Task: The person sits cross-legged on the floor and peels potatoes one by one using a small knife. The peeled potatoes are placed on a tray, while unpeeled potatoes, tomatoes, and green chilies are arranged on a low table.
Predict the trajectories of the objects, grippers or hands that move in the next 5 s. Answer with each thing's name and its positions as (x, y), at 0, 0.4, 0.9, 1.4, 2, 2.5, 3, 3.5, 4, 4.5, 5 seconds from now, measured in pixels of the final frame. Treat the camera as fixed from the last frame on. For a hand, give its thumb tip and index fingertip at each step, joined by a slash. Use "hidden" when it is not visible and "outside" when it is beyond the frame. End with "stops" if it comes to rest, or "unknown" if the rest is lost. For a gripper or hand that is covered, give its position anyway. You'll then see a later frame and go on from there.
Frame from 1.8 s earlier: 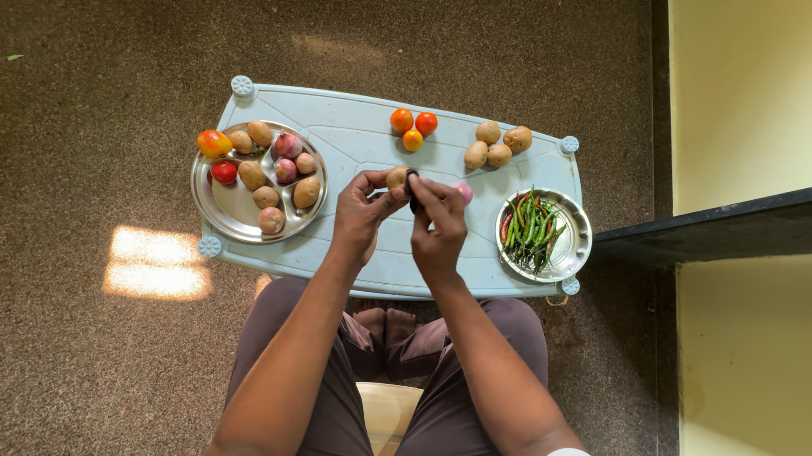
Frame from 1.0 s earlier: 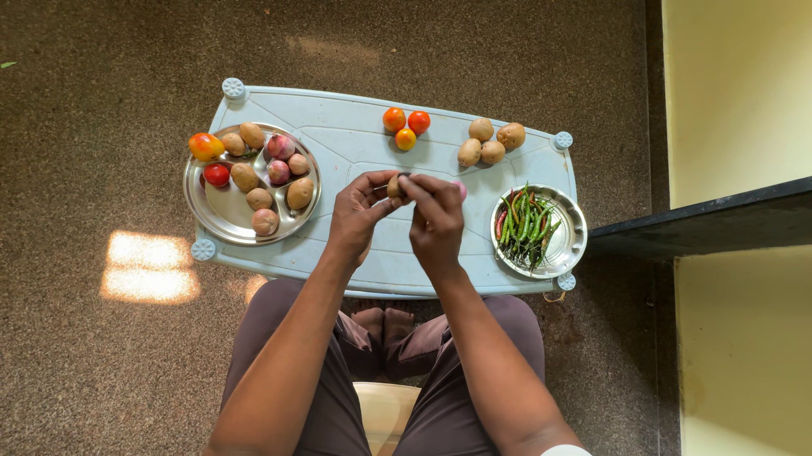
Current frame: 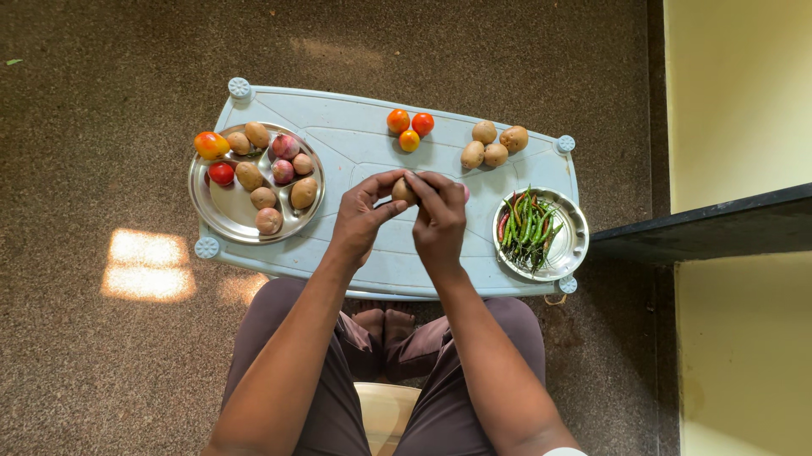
round light-brown potato: (405, 191) (404, 184) (407, 192) (400, 190) (386, 177) (375, 175) (390, 176) (407, 190) (405, 190) (398, 183) (407, 193)
small black cloth: (416, 189) (418, 192) (421, 194) (410, 188) (396, 180) (397, 185) (405, 184) (420, 192) stops
left hand: (406, 207)/(405, 174) (397, 196)/(402, 167) (407, 213)/(406, 175) (404, 210)/(402, 170) (380, 183)/(382, 174) (359, 172)/(368, 175) (381, 181)/(386, 179) (406, 207)/(405, 172) (407, 212)/(404, 172) (397, 191)/(396, 167) (407, 207)/(403, 174)
right hand: (423, 199)/(410, 173) (429, 197)/(419, 166) (426, 196)/(415, 168) (419, 201)/(406, 175) (405, 204)/(395, 180) (407, 205)/(397, 183) (409, 204)/(395, 177) (427, 193)/(413, 166) (421, 197)/(406, 172) (414, 200)/(399, 179) (425, 197)/(412, 177)

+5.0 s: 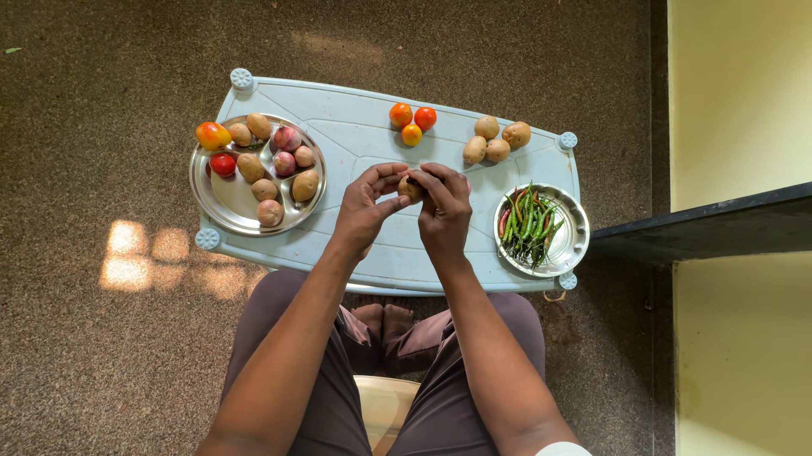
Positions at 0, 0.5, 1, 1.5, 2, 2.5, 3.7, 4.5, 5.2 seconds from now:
round light-brown potato: (410, 187) (397, 175) (411, 183) (401, 177) (401, 172) (388, 169) (398, 179) (407, 182) (413, 181)
small black cloth: (421, 189) (415, 185) (425, 181) (418, 180) (425, 181) (411, 192) (401, 182) (422, 178) (425, 183)
left hand: (410, 201)/(406, 168) (393, 179)/(393, 158) (403, 195)/(408, 165) (398, 185)/(399, 160) (391, 181)/(392, 152) (383, 170)/(379, 156) (401, 195)/(401, 162) (410, 191)/(410, 162) (408, 196)/(410, 165)
right hand: (427, 191)/(415, 171) (425, 189)/(417, 165) (432, 182)/(424, 159) (423, 186)/(420, 167) (430, 183)/(424, 164) (416, 192)/(406, 174) (413, 192)/(403, 178) (431, 186)/(420, 160) (435, 186)/(427, 159)

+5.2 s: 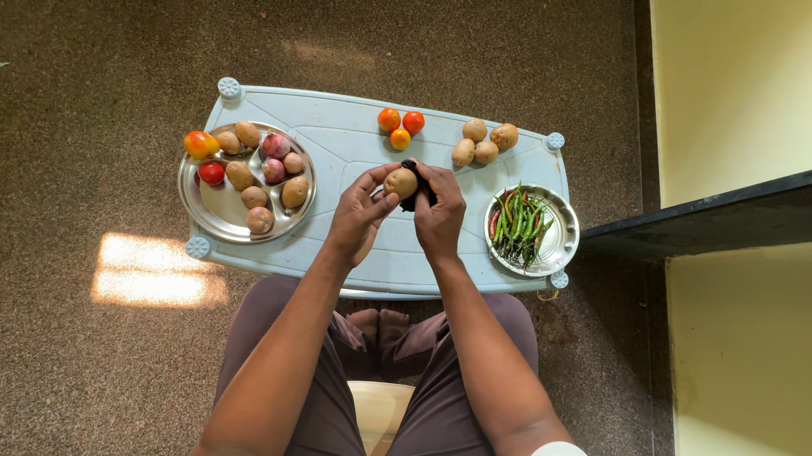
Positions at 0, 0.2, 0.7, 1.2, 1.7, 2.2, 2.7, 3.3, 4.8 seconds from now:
round light-brown potato: (401, 184) (389, 181) (389, 178) (389, 183) (389, 183) (387, 180) (386, 176) (386, 182) (402, 194)
left hand: (397, 198)/(398, 167) (389, 188)/(389, 164) (380, 186)/(387, 159) (380, 185)/(391, 163) (379, 180)/(387, 168) (373, 179)/(383, 168) (371, 177)/(381, 163) (376, 180)/(387, 160) (403, 208)/(399, 175)
right hand: (423, 187)/(414, 162) (412, 191)/(409, 167) (422, 191)/(410, 168) (418, 186)/(408, 164) (423, 187)/(417, 163) (411, 188)/(404, 168) (416, 187)/(408, 166) (406, 194)/(396, 168) (420, 193)/(403, 168)

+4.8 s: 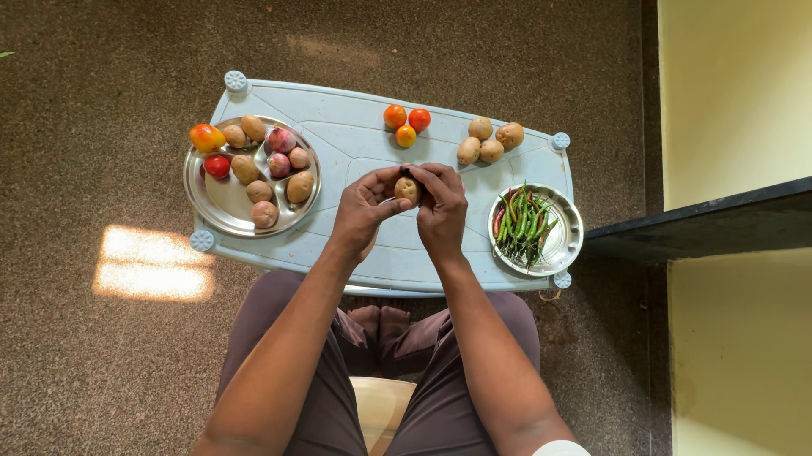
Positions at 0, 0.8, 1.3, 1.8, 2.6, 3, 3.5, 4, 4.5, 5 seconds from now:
round light-brown potato: (407, 191) (398, 181) (402, 186) (390, 172) (393, 178) (395, 177) (386, 173) (391, 181) (397, 178) (402, 187)
small black cloth: (422, 190) (403, 177) (410, 181) (411, 181) (412, 182) (416, 183) (422, 182) (403, 177) (412, 181) (415, 186)
left hand: (408, 205)/(405, 172) (401, 196)/(398, 163) (403, 198)/(400, 167) (382, 176)/(387, 156) (397, 195)/(385, 164) (398, 188)/(390, 160) (375, 172)/(374, 162) (387, 182)/(384, 170) (395, 186)/(392, 162) (403, 209)/(398, 169)

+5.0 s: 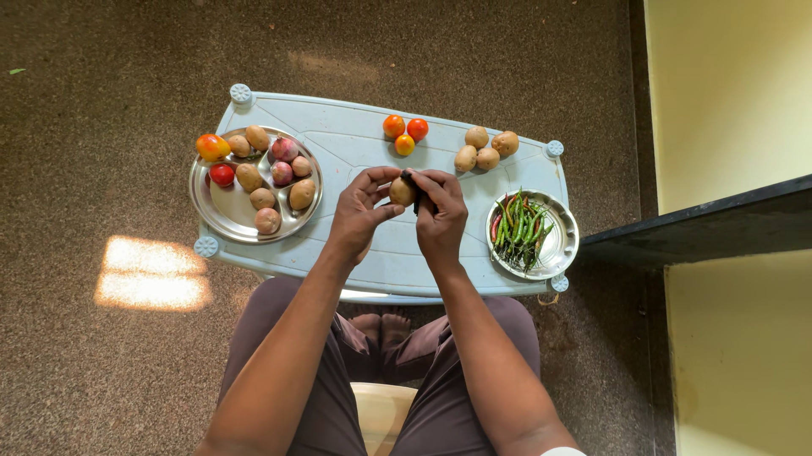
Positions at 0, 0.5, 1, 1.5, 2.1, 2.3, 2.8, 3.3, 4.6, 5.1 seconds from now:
round light-brown potato: (402, 191) (400, 178) (408, 188) (398, 183) (400, 182) (399, 184) (398, 189) (404, 176) (505, 158) (505, 158)
oblong brown potato: (302, 194) (302, 194) (302, 194) (302, 194) (302, 194) (302, 194) (302, 194) (302, 194) (302, 194) (345, 187)
small black cloth: (415, 190) (411, 185) (424, 183) (409, 184) (416, 183) (414, 182) (407, 186) (317, 181) (453, 189) (457, 202)
left hand: (403, 213)/(399, 174) (396, 190)/(395, 166) (405, 211)/(403, 169) (401, 197)/(394, 167) (390, 191)/(399, 163) (385, 187)/(400, 166) (385, 186)/(396, 172) (397, 203)/(391, 177) (256, 153)/(247, 145) (349, 198)/(327, 170)
right hand: (424, 192)/(410, 170) (413, 196)/(398, 177) (428, 186)/(421, 165) (414, 193)/(403, 177) (427, 188)/(418, 171) (418, 188)/(408, 173) (418, 194)/(409, 178) (333, 189)/(321, 172) (464, 186)/(458, 169) (465, 198)/(457, 185)

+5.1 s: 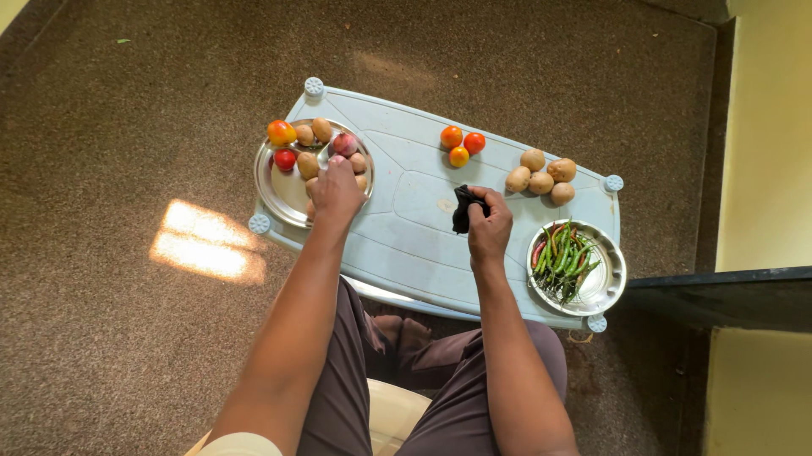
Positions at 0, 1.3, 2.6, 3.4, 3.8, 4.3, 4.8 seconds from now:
oblong brown potato: (359, 184) (401, 174) (410, 179) (403, 181) (410, 179) (396, 162) (408, 175)
small black cloth: (466, 209) (408, 183) (426, 182) (419, 186) (425, 178) (399, 185) (426, 182)
left hand: (364, 196)/(346, 168) (400, 181)/(410, 175) (412, 206)/(418, 161) (405, 207)/(411, 157) (408, 210)/(413, 160) (398, 183)/(399, 154) (408, 202)/(418, 162)
right hand: (474, 206)/(467, 192) (415, 197)/(406, 173) (435, 190)/(425, 166) (424, 191)/(414, 170) (434, 192)/(427, 166) (410, 200)/(402, 174) (437, 190)/(429, 164)

